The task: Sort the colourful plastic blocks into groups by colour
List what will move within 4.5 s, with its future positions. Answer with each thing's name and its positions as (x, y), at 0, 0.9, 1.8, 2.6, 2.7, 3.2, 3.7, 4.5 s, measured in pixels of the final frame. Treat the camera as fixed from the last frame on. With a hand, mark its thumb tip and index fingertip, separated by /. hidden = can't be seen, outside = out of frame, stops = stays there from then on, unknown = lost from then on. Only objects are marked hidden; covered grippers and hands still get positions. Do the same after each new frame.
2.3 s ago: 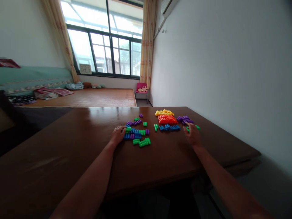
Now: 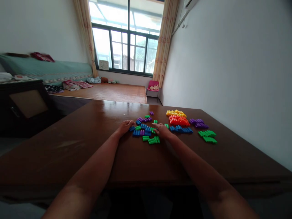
green plastic block: (153, 130) (223, 139) (211, 132) (211, 132) (211, 132) (211, 132) hidden hidden
green plastic block: hidden hidden hidden (150, 125) (148, 127) (162, 124) (224, 138) (217, 138)
left hand: (134, 122)/(135, 125) (135, 122)/(135, 125) (134, 123)/(135, 126) (141, 124)/(143, 121) (143, 127)/(146, 124) (139, 127)/(141, 125) (139, 126)/(140, 124) (140, 128)/(141, 127)
right hand: (155, 131)/(152, 126) (227, 140)/(229, 141) (169, 128)/(163, 125) (149, 127)/(151, 125) (147, 129)/(148, 126) (160, 128)/(161, 125) (220, 138)/(223, 137) (167, 127)/(164, 126)

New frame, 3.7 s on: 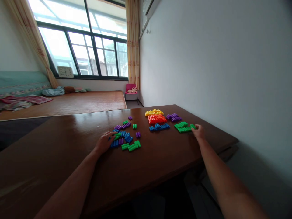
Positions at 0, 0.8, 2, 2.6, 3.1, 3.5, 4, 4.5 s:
green plastic block: (193, 127) (186, 129) hidden hidden hidden hidden hidden hidden
green plastic block: hidden (121, 135) (188, 128) hidden hidden hidden hidden hidden
green plastic block: (138, 144) (138, 144) (138, 144) (138, 146) (148, 143) (181, 125) (186, 127) (188, 127)
right hand: (191, 127)/(193, 126) (144, 130)/(142, 129) (186, 128)/(187, 127) (140, 149)/(134, 146) (150, 146)/(147, 143) (177, 127)/(180, 126) (186, 126)/(186, 126) (186, 126)/(186, 125)

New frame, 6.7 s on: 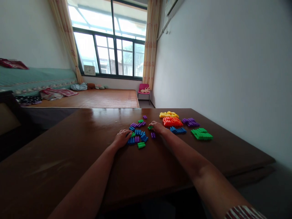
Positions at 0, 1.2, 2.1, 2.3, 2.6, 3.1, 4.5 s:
green plastic block: (141, 121) (141, 121) (140, 121) (141, 121) (159, 118) (216, 134) (211, 136)
right hand: (152, 129)/(149, 127) (188, 119)/(189, 120) (141, 123)/(141, 121) (142, 122)/(142, 120) (160, 119)/(160, 117) (216, 132)/(217, 134) (135, 134)/(134, 132)

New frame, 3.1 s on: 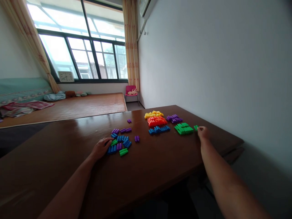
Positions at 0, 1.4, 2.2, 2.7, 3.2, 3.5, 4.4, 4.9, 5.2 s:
green plastic block: (196, 128) (188, 131) hidden hidden hidden hidden hidden hidden hidden
green plastic block: (115, 142) (114, 142) (196, 124) (189, 125) (188, 125) hidden hidden hidden hidden
green plastic block: (124, 151) (124, 151) (124, 151) (124, 151) (124, 151) (124, 151) (143, 151) (186, 127) (192, 124)
right hand: (196, 126)/(197, 127) (116, 143)/(115, 140) (198, 125)/(199, 125) (191, 123)/(192, 124) (199, 122)/(194, 124) (192, 121)/(190, 118) (146, 156)/(142, 150) (186, 133)/(182, 126) (193, 126)/(189, 123)

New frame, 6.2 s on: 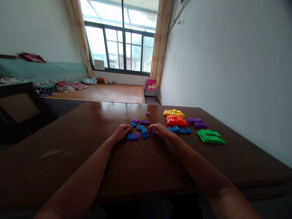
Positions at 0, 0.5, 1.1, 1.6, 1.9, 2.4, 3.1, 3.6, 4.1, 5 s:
blue plastic block: (146, 134) (147, 132) (151, 139) (172, 135) (175, 135) stops
blue plastic block: (144, 130) (144, 130) (144, 130) (144, 130) (144, 130) (143, 130) (186, 129) (186, 129) (182, 129) (182, 130)
right hand: (154, 130)/(148, 129) (151, 134)/(148, 132) (151, 144)/(147, 139) (172, 138)/(169, 133) (175, 137)/(172, 135) (143, 135)/(141, 130) (185, 131)/(183, 128) (192, 129)/(190, 127) (185, 129)/(183, 128) (155, 136)/(152, 135)

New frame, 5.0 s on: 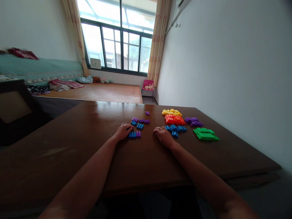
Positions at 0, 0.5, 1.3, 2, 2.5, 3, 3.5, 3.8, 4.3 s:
purple plastic block: (155, 131) (159, 135) (195, 116) hidden hidden hidden hidden hidden hidden
purple plastic block: (147, 122) (147, 122) (147, 122) (147, 122) (147, 123) (184, 113) (199, 123) stops
right hand: (156, 134)/(153, 133) (157, 138)/(159, 133) (196, 117)/(197, 117) (166, 114)/(164, 114) (147, 126)/(145, 123) (183, 116)/(182, 114) (200, 123)/(201, 123) (203, 117)/(201, 117) (147, 120)/(143, 120)

